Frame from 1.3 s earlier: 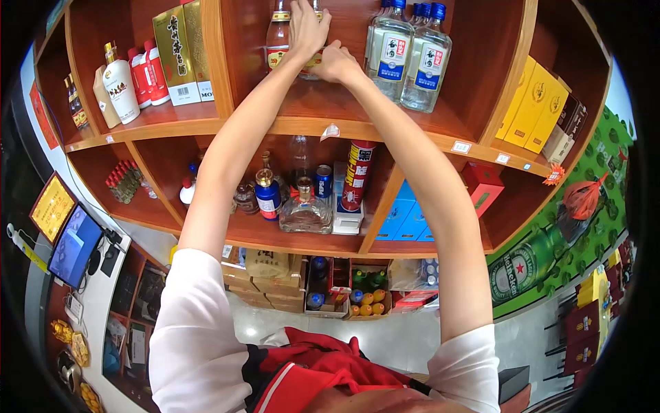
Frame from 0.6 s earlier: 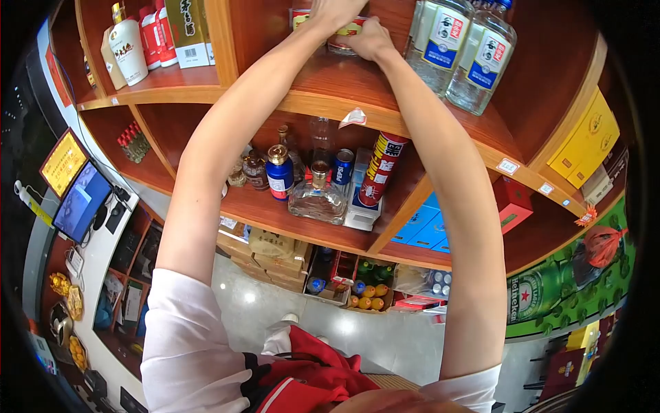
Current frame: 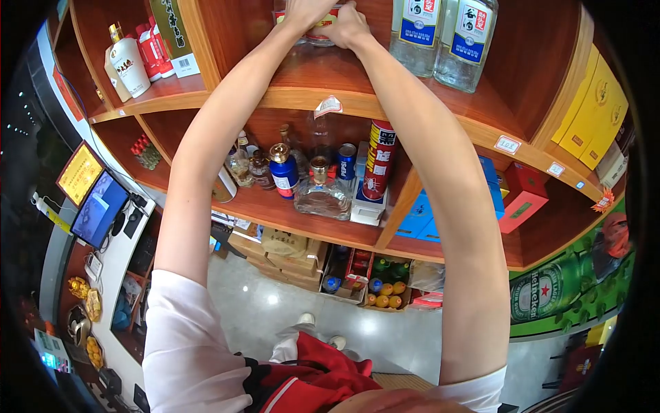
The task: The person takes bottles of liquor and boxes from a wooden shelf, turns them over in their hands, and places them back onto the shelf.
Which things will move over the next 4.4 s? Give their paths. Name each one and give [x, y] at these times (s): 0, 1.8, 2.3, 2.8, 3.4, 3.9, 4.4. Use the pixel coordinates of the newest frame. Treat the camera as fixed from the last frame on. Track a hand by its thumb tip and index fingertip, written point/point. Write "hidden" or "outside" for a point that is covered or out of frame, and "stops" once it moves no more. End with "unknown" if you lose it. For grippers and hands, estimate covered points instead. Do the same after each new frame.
clear liquor bottle with gold cap and red-yellow label: [325, 23] hidden hidden [305, 11] [123, 107] [68, 183] [66, 134]

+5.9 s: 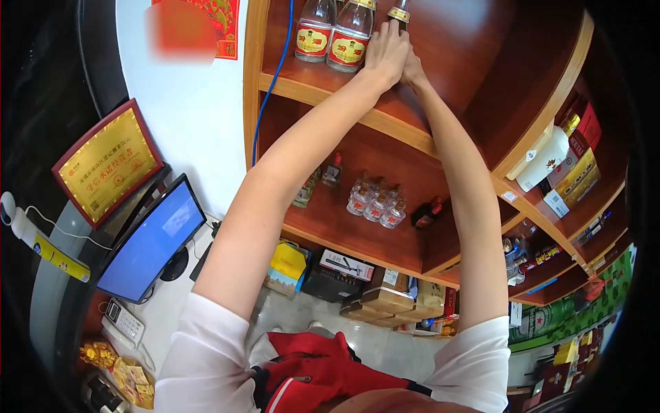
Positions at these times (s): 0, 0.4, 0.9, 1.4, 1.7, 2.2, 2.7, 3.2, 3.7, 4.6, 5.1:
clear liquor bottle with gold cap and red-yellow label: [572, 200] [572, 200] [572, 200] [572, 200] [572, 200] [572, 200] [556, 175] [579, 220] [596, 244] [544, 330] [534, 233]
left hand: [401, 48]/[401, 39] [398, 47]/[397, 37] [525, 124]/[533, 121] [573, 278]/[577, 273] [574, 266]/[580, 260] [569, 256]/[575, 249] [571, 251]/[576, 247] [595, 198]/[591, 184] [606, 221]/[603, 215] [559, 338]/[554, 333] [571, 211]/[560, 187]
right hand: [381, 58]/[399, 46] [388, 68]/[410, 59] [557, 227]/[559, 229] [560, 282]/[566, 279] [569, 295]/[571, 294] [579, 225]/[580, 218] [553, 173]/[558, 167] [578, 226]/[579, 205] [586, 255]/[593, 240] [517, 320]/[547, 302] [479, 234]/[513, 191]

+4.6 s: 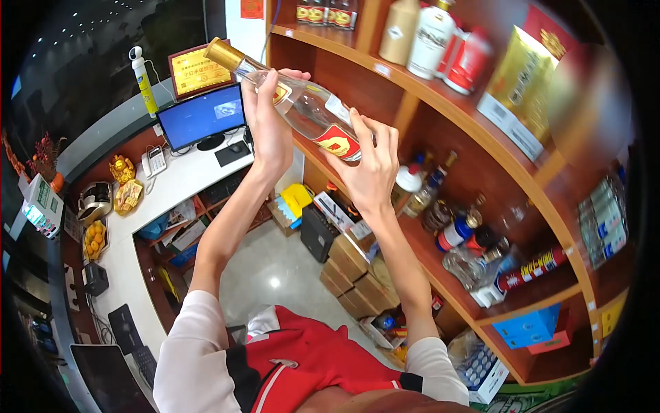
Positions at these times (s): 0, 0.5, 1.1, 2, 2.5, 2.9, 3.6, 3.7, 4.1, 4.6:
clear liquor bottle with gold cap and red-yellow label: [307, 112] [285, 25] [326, 13] stops
left hand: [274, 72]/[276, 73] outside outside [325, 7]/outside [316, 1]/outside [438, 113]/[443, 103] [612, 215]/[614, 192] [621, 205]/[619, 186] [620, 216]/[620, 185] [626, 202]/[626, 187]
right hand: [332, 151]/[352, 110] [289, 51]/[307, 26] [313, 26]/[331, 21] [328, 20]/[350, 19] [331, 33]/[334, 23] [484, 171]/[497, 174] [548, 306]/[554, 311] [559, 299]/[564, 304] [586, 271]/[593, 273] [593, 254]/[609, 250]

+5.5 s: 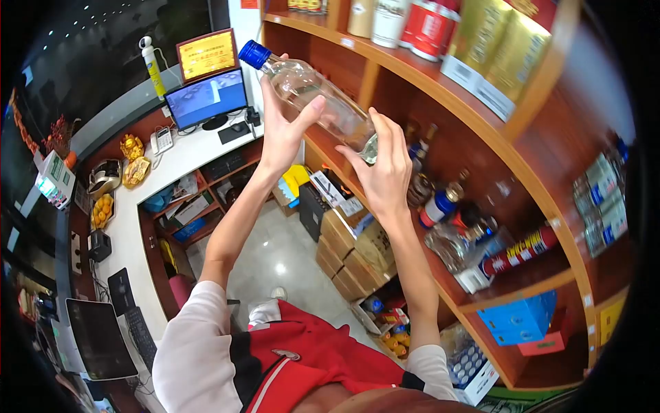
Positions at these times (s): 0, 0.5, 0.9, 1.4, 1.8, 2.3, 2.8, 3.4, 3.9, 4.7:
flat clear liquor bottle with blue cap and blue-white label: [322, 103] [255, 22] outside [336, 6] [368, 1] [365, 7] [363, 13] outside stops
left hand: [324, 100]/[284, 57] [248, 13]/[233, 8] outside outside outside outside outside outside [393, 16]/[396, 5] unknown
right hand: [349, 147]/[375, 108] [265, 42]/[275, 21] [293, 13]/outside [318, 13]/[343, 4] [349, 13]/[370, 4] [361, 8]/[370, 8] [356, 13]/[366, 8] [322, 11]/[336, 6] [451, 103]/[459, 111] [589, 281]/[591, 288]

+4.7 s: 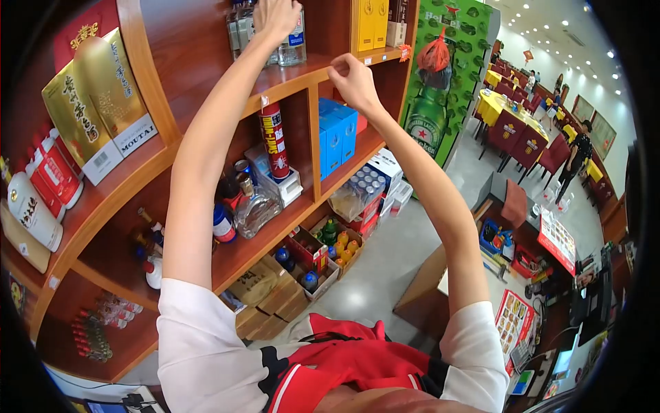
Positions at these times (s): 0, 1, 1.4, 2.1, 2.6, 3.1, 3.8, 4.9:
flat clear liquor bottle with blue cap and blue-white label: [292, 36] [316, 27] [282, 89] hidden hidden hidden hidden hidden
left hand: [292, 3]/outside [309, 28]/[292, 0] [243, 143]/[184, 94] unknown
right hand: [329, 69]/[335, 66] [304, 65]/[316, 40] [268, 131]/[273, 83] unknown

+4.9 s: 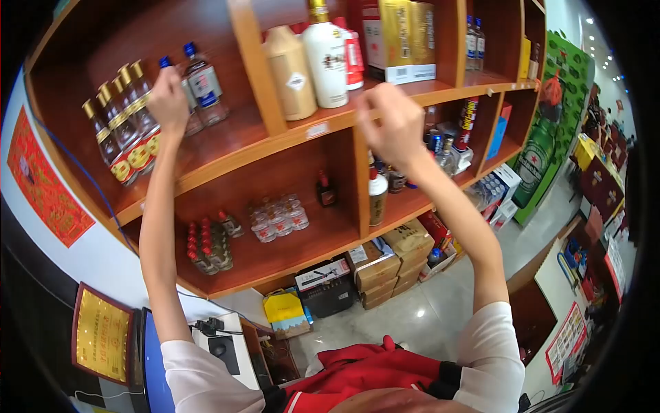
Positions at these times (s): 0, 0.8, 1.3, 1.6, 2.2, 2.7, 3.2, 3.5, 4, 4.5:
flat clear liquor bottle with blue cap and blue-white label: [469, 46] [469, 46] [461, 48] [461, 49] [476, 49] [490, 85] [357, 182] [209, 190] [173, 126] [185, 113]
left hand: [174, 71]/[176, 71] [501, 54]/[495, 49] [476, 40]/[459, 24] [475, 39]/[459, 25] [495, 38]/[477, 27] [530, 88]/[502, 60] [405, 194]/[318, 186] [199, 192]/[138, 186] [160, 104]/[134, 96] [171, 89]/[159, 88]
right hand: [361, 103]/[366, 104] [472, 92]/[477, 89] [493, 80]/[493, 83] [486, 70]/[486, 67] [489, 68]/[489, 57] [505, 101]/[509, 77] [415, 194]/[416, 142] [273, 220]/[262, 164] [196, 156]/[207, 126] [191, 142]/[203, 123]

